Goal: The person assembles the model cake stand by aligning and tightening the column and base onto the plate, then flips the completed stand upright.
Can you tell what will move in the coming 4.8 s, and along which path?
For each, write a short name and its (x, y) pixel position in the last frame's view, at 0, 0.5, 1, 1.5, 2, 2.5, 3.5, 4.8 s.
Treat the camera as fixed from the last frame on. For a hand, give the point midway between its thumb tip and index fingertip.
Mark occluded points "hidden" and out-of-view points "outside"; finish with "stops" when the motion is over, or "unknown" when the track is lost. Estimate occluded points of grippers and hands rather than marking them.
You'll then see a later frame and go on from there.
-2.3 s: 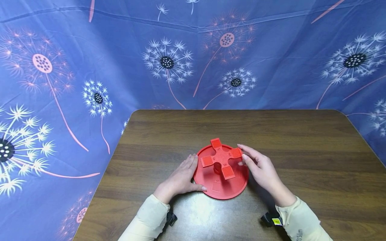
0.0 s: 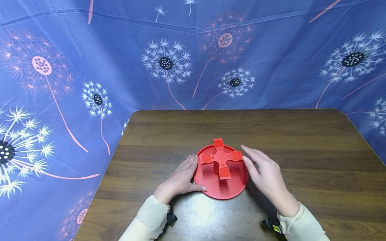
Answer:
right hand: (248, 155) (246, 160) (237, 175) (229, 178) (232, 175) (248, 154) (235, 174) (248, 159)

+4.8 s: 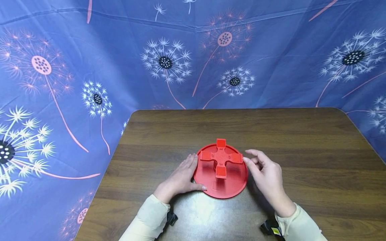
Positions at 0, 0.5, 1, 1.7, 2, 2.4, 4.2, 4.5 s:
right hand: (248, 158) (244, 166) (235, 173) (228, 178) (241, 167) (247, 154) (238, 172) (238, 172)

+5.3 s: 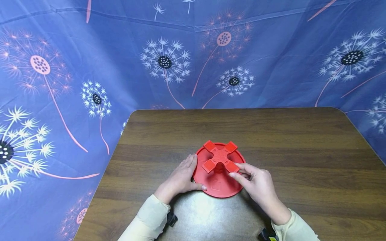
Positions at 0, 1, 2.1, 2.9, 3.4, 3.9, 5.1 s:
red cross-shaped stand base: (220, 156) (221, 156) (220, 156) (221, 153) (224, 135) (225, 131) hidden
red round plate with column: hidden hidden (220, 171) (221, 172) (223, 165) (224, 163) (227, 159)
right hand: (236, 173) (237, 173) (247, 174) (249, 174) (254, 167) (256, 165) (263, 163)

